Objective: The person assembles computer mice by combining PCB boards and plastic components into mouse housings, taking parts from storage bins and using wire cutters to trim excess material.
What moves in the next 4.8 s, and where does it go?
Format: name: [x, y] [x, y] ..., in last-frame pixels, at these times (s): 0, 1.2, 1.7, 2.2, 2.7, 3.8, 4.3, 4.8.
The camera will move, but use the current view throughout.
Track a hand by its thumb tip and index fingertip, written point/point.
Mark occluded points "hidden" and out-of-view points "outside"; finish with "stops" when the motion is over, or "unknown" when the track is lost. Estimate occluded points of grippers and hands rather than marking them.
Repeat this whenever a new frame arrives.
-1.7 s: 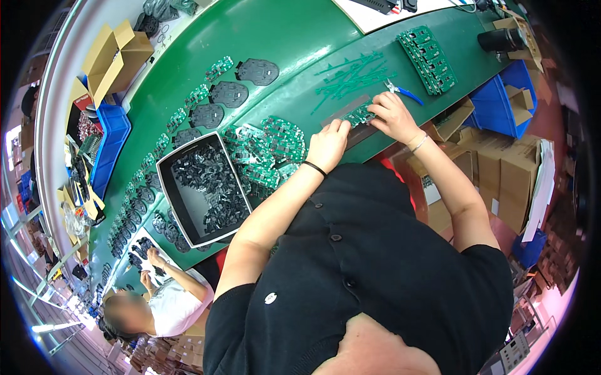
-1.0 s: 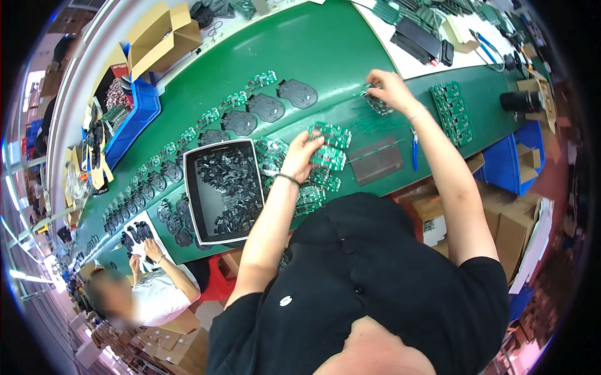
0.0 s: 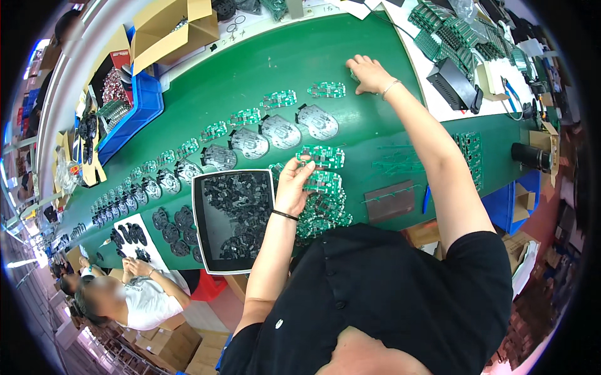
green mouse circuit board: [355, 73] [348, 86] stops
green mouse circuit board: [323, 181] [380, 85] stops
green mouse circuit board: [321, 157] [343, 162] [350, 158] [346, 170] stops
black mouse base: [185, 217] [185, 217] [185, 217] [185, 217] [184, 212] [268, 219] [307, 224] [317, 221]
left hand: [311, 165]/[309, 159] [336, 155]/[333, 147] [199, 204]/[200, 202] [200, 230]/[196, 222] [201, 215]/[199, 210] [240, 221]/[236, 207] [280, 217]/[275, 198] [294, 223]/[285, 203]
right hand: [361, 90]/[347, 67] [368, 118]/[363, 102] [353, 172]/[358, 148] [265, 218]/[264, 215] [264, 216]/[263, 212] [334, 210]/[321, 199] [346, 213]/[344, 206] [325, 203]/[327, 191]

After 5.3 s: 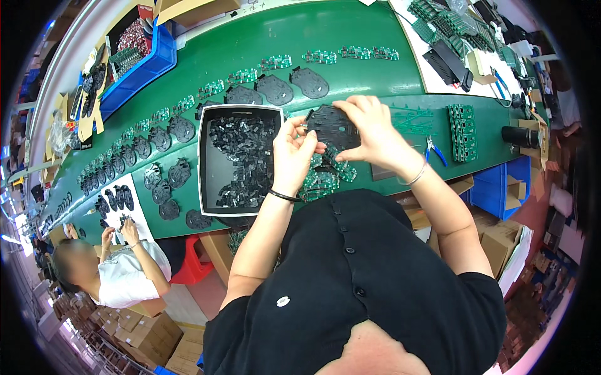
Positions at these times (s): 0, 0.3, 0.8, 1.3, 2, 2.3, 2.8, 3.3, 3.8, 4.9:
black mouse base: [333, 129] [344, 86] [334, 74] [323, 82] stops
black mouse base: [198, 219] [198, 219] [198, 219] [195, 214] [241, 156] [310, 140] [332, 137] [336, 133] [339, 135] [352, 81]
left hand: [315, 132]/[308, 117] [259, 114]/[253, 104] [191, 207]/[186, 199] [197, 199]/[191, 194] [213, 143]/[216, 138] [278, 125]/[284, 119] [304, 126]/[307, 119] [306, 126]/[308, 116] [311, 127]/[314, 119] [235, 122]/[233, 114]
right hand: [342, 154]/[341, 103] [349, 105]/[354, 75] [333, 85]/[338, 64] [267, 172]/[268, 170] [327, 118]/[315, 122] [374, 121]/[371, 119] [339, 123]/[347, 119] [341, 122]/[349, 117] [341, 125]/[352, 120] [358, 97]/[362, 71]

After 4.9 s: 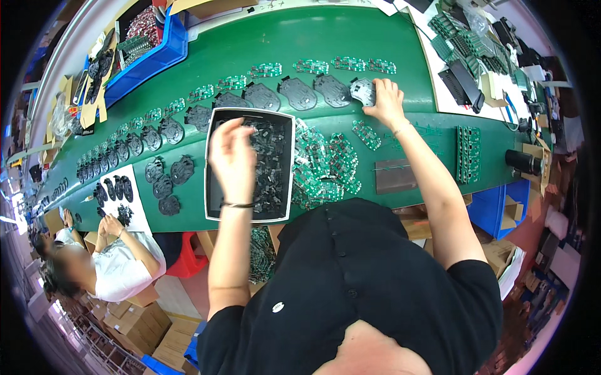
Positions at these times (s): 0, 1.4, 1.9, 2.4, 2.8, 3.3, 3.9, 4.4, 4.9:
black mouse base: [363, 92] [335, 90] stops
black mouse base: [182, 170] [160, 159] [245, 165] [314, 153] [325, 159] [328, 149] [373, 87] [360, 94] [360, 94]
left hand: [242, 130]/[240, 121] [142, 154]/[149, 154] [209, 153]/[218, 145] [277, 136]/[281, 129] [297, 142]/[298, 134] [304, 130]/[303, 125] [168, 162]/[162, 157] [165, 188]/[165, 187] [163, 164]/[163, 155]
right hand: [368, 109]/[374, 83] [257, 164]/[256, 163] [310, 150]/[301, 141] [355, 145]/[353, 137] [331, 146]/[335, 134] [331, 171]/[334, 121] [381, 104]/[387, 79] [278, 181]/[276, 174] [274, 180]/[275, 176]

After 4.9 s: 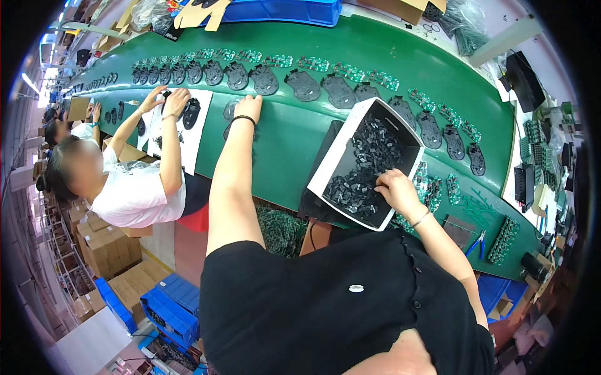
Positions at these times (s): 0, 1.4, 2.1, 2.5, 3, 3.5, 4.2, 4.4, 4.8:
black mouse base: hidden [268, 152] [266, 158] [276, 133] [432, 189] [462, 209] [468, 210] stops
black mouse base: [234, 110] [297, 127] stops
left hand: [254, 109]/[257, 100] [294, 158]/[299, 144] [276, 141]/[273, 138] [251, 103]/[256, 106] [394, 146]/[404, 146] [427, 170]/[435, 168] [436, 177]/[440, 171] [440, 179]/[443, 174] [442, 184]/[446, 177]
right hand: [378, 189]/[381, 186] [376, 190]/[378, 186] [373, 189]/[374, 185] [393, 180]/[390, 173] [452, 204]/[456, 192] [481, 212]/[480, 201] [481, 211]/[482, 207] [475, 202]/[478, 200] [461, 195]/[464, 189]

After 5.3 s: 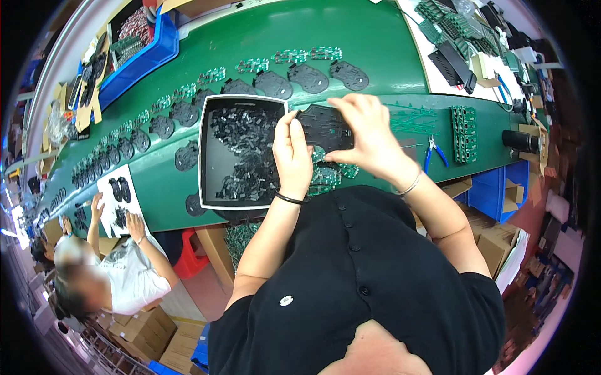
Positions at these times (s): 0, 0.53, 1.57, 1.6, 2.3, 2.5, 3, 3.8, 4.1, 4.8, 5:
black mouse base: [325, 128] [377, 69] hidden hidden hidden hidden hidden hidden hidden [385, 66] hidden
black mouse base: [194, 204] hidden [198, 213] [196, 212] [231, 154] [282, 141] [322, 140] [332, 138] [334, 135] [387, 73] [382, 64]
left hand: [295, 121]/[301, 113] [202, 143]/[194, 134] [198, 198]/[197, 191] [196, 197]/[195, 191] [198, 145]/[197, 141] [250, 127]/[251, 126] [290, 128]/[289, 129] [302, 130]/[302, 128] [304, 127]/[302, 125] [282, 119]/[280, 111] [213, 138]/[211, 130]
right hand: [336, 149]/[336, 99] [379, 85]/[388, 63] [261, 168]/[260, 166] [260, 168]/[259, 165] [320, 128]/[310, 125] [349, 125]/[339, 120] [365, 121]/[357, 113] [338, 125]/[342, 116] [341, 124]/[344, 114] [386, 86]/[396, 64] [380, 78]/[391, 61]

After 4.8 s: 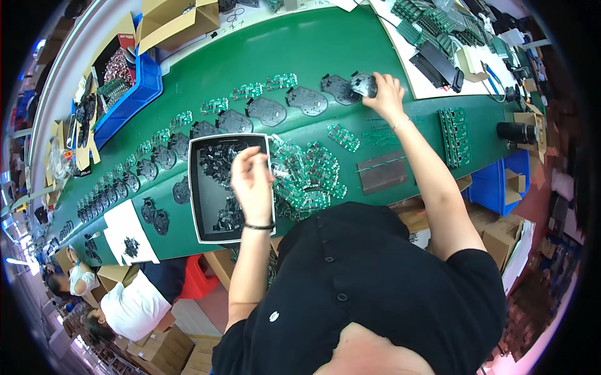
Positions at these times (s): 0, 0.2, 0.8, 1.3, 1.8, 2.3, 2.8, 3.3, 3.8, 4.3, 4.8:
black mouse base: [364, 86] [360, 76] [345, 86] stops
black mouse base: [181, 190] [181, 190] [185, 186] [180, 206] [175, 208] [253, 190] [284, 184] [289, 177] [310, 134] [371, 78] [369, 85]
left hand: [259, 156]/[256, 149] [198, 181]/[196, 174] [188, 194]/[182, 176] [177, 192]/[172, 189] [153, 194]/[160, 194] [226, 172]/[230, 169] [264, 168]/[263, 165] [270, 163]/[268, 159] [284, 151]/[273, 141] [238, 177]/[228, 167] [178, 208]/[169, 205]
right hand: [366, 100]/[373, 75] [361, 90]/[371, 71] [255, 199]/[251, 195] [243, 203]/[243, 199] [247, 196]/[243, 191] [314, 175]/[310, 168] [294, 166]/[301, 157] [299, 158]/[302, 147] [323, 153]/[324, 111] [370, 92]/[383, 72] [295, 172]/[302, 166]

